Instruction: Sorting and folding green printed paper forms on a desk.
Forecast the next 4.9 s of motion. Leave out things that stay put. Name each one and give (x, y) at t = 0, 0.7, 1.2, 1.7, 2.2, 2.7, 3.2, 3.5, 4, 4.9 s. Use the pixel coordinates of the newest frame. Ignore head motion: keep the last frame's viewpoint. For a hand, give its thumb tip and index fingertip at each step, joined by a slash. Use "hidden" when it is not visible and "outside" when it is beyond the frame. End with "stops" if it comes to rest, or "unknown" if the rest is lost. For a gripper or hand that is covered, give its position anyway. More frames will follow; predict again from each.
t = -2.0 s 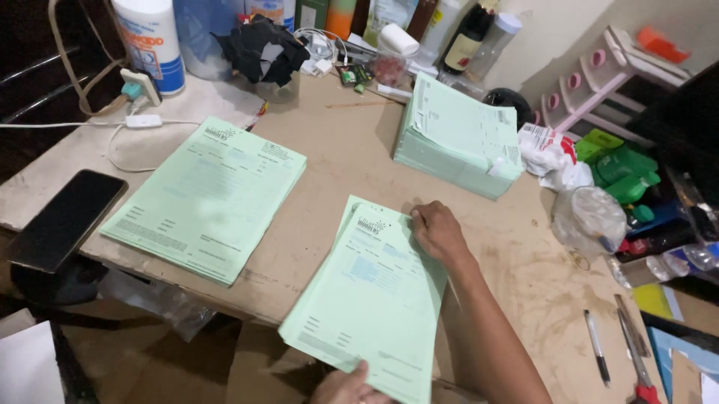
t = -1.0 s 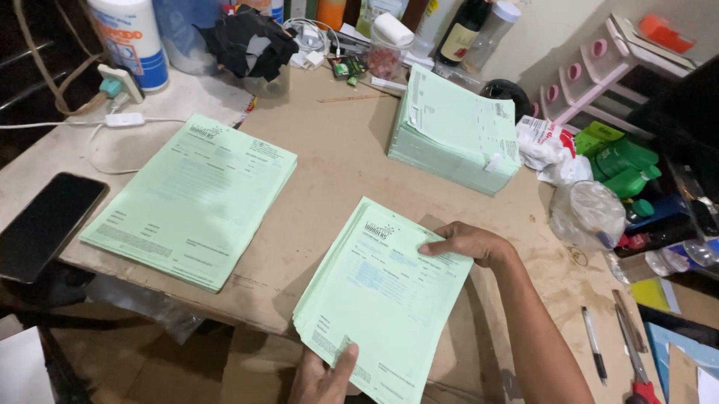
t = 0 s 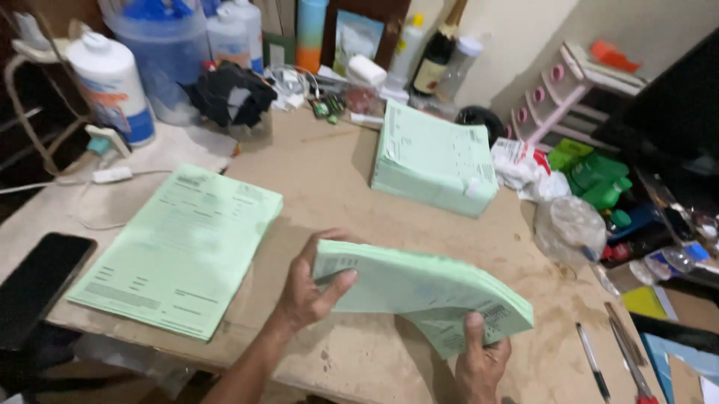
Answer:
stack of green printed forms: (421, 290) (436, 297) (418, 298) (396, 258) (392, 268) (424, 266) (428, 275) (434, 277) (436, 268) (400, 282)
left hand: (352, 274)/(347, 237) (344, 278)/(338, 262) (329, 276)/(330, 252) (354, 225)/(334, 206) (344, 241)/(329, 224) (350, 240)/(346, 228) (359, 255)/(361, 239) (363, 259)/(356, 244) (362, 258)/(361, 248) (344, 261)/(331, 229)
right hand: (475, 317)/(476, 307) (507, 322)/(505, 343) (489, 331)/(491, 308) (435, 254)/(441, 264) (430, 264)/(437, 271) (493, 296)/(484, 296) (466, 302)/(480, 284) (472, 300)/(481, 276) (460, 298)/(481, 289) (443, 285)/(444, 287)

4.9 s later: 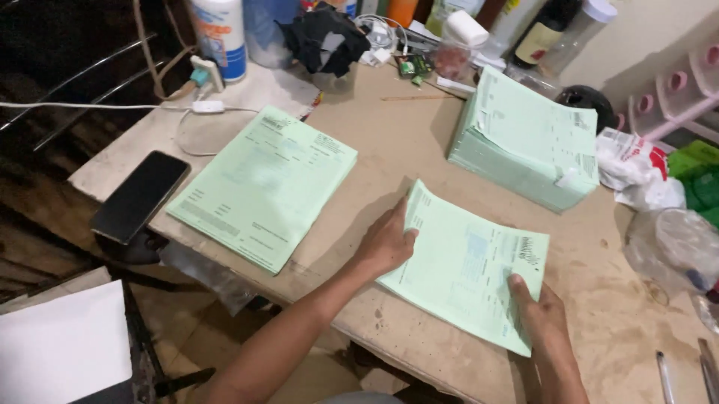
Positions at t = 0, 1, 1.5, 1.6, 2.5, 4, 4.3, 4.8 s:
stack of green printed forms: (466, 264) (502, 265) (488, 296) (477, 297) (521, 289) (471, 283) (479, 279) (464, 279)
left hand: (413, 231)/(403, 195) (442, 234)/(436, 218) (450, 267)/(456, 265) (444, 271)/(452, 266) (456, 263)/(446, 233) (411, 253)/(408, 228) (411, 253)/(409, 233) (400, 260)/(399, 239)
right hand: (514, 277)/(512, 279) (523, 281)/(557, 201) (528, 300)/(513, 301) (510, 305)/(502, 301) (578, 321)/(574, 344) (555, 321)/(539, 309) (556, 318)/(552, 308) (520, 320)/(524, 304)

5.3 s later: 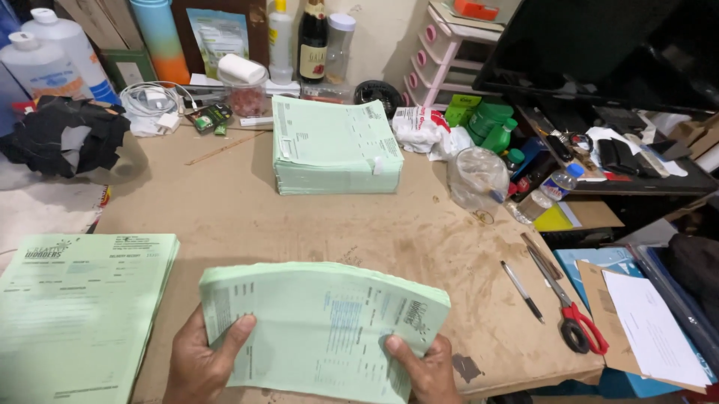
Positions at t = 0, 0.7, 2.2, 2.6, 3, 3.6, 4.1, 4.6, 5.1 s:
stack of green printed forms: (320, 328) (368, 338) (364, 329) (362, 328) (364, 326) (364, 326) (357, 332) (362, 335) (408, 353)
left hand: (248, 321)/(243, 303) (399, 273)/(388, 272) (416, 336)/(406, 311) (417, 336)/(403, 312) (416, 336)/(404, 313) (415, 331)/(405, 312) (410, 353)/(410, 316) (386, 315)/(396, 295) (311, 301)/(312, 277)
right hand: (390, 339)/(382, 332) outside (427, 387)/(420, 398) (425, 391)/(426, 399) (441, 381)/(446, 388) outside outside/(423, 380) outside/(396, 388) unknown

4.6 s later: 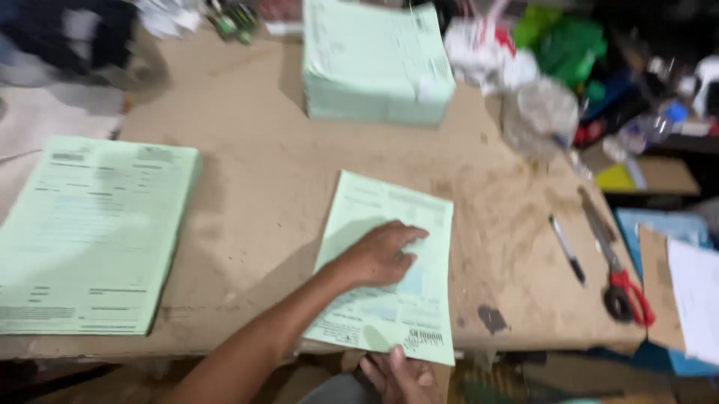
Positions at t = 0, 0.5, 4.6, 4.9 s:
stack of green printed forms: (384, 269) (409, 308) (446, 247) (446, 247)
stack of green printed forms: (97, 236) (97, 236) (144, 245) (245, 263)
left hand: (412, 253)/(424, 233) (335, 227)/(337, 203) (45, 347)/(23, 308) (145, 349)/(144, 300)

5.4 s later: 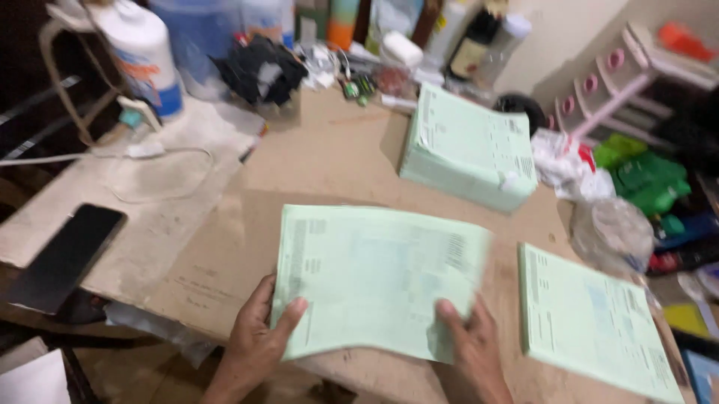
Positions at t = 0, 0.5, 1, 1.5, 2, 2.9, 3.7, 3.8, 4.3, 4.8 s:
stack of green printed forms: (380, 283) (410, 293) (414, 295) (411, 287) (424, 284) (456, 295) (446, 291) (436, 289) (452, 285) (453, 311)
left hand: (301, 298)/(302, 276) (329, 295)/(308, 235) (328, 283)/(314, 236) (335, 288)/(320, 250) (352, 275)/(332, 228) (388, 284)/(370, 237) (381, 285)/(375, 248) (382, 286)/(372, 247) (380, 290)/(372, 259) (361, 259)/(333, 211)
right hand: (442, 301)/(438, 285) (488, 336)/(494, 287) (486, 320)/(488, 292) (455, 301)/(498, 236) (471, 285)/(476, 263) (508, 316)/(511, 297) (490, 319)/(485, 295) (479, 317)/(486, 291) (523, 316)/(550, 265) (539, 321)/(526, 307)

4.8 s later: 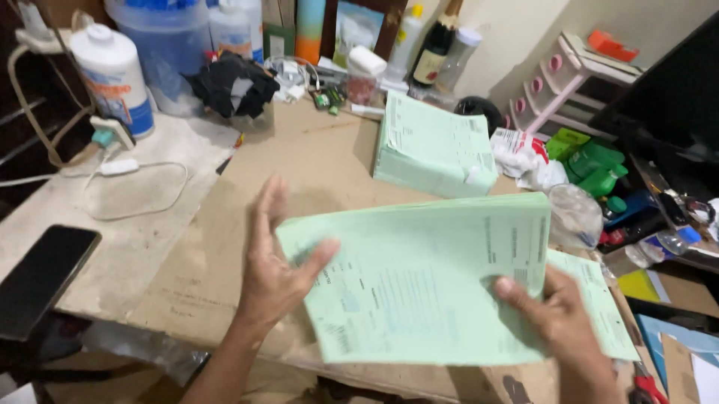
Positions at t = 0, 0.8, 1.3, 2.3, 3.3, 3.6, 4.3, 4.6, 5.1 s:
stack of green printed forms: (421, 283) (401, 266) (411, 278) (387, 282) (387, 286) (382, 298) (367, 280) (370, 279) (355, 285)
left hand: (333, 241)/(304, 200) (336, 259)/(324, 240) (334, 268)/(326, 245) (316, 210)/(338, 232) (338, 263)/(314, 232) (422, 292)/(414, 246) (465, 297)/(454, 260) (476, 282)/(463, 300) (461, 318)/(460, 263)
right hand: (497, 286)/(487, 277) (469, 295)/(467, 291) (459, 287)/(480, 229) (396, 274)/(428, 272) (453, 327)/(456, 304) (446, 320)/(447, 305) (441, 314)/(437, 302) (440, 313)/(435, 295) (435, 319)/(433, 316)

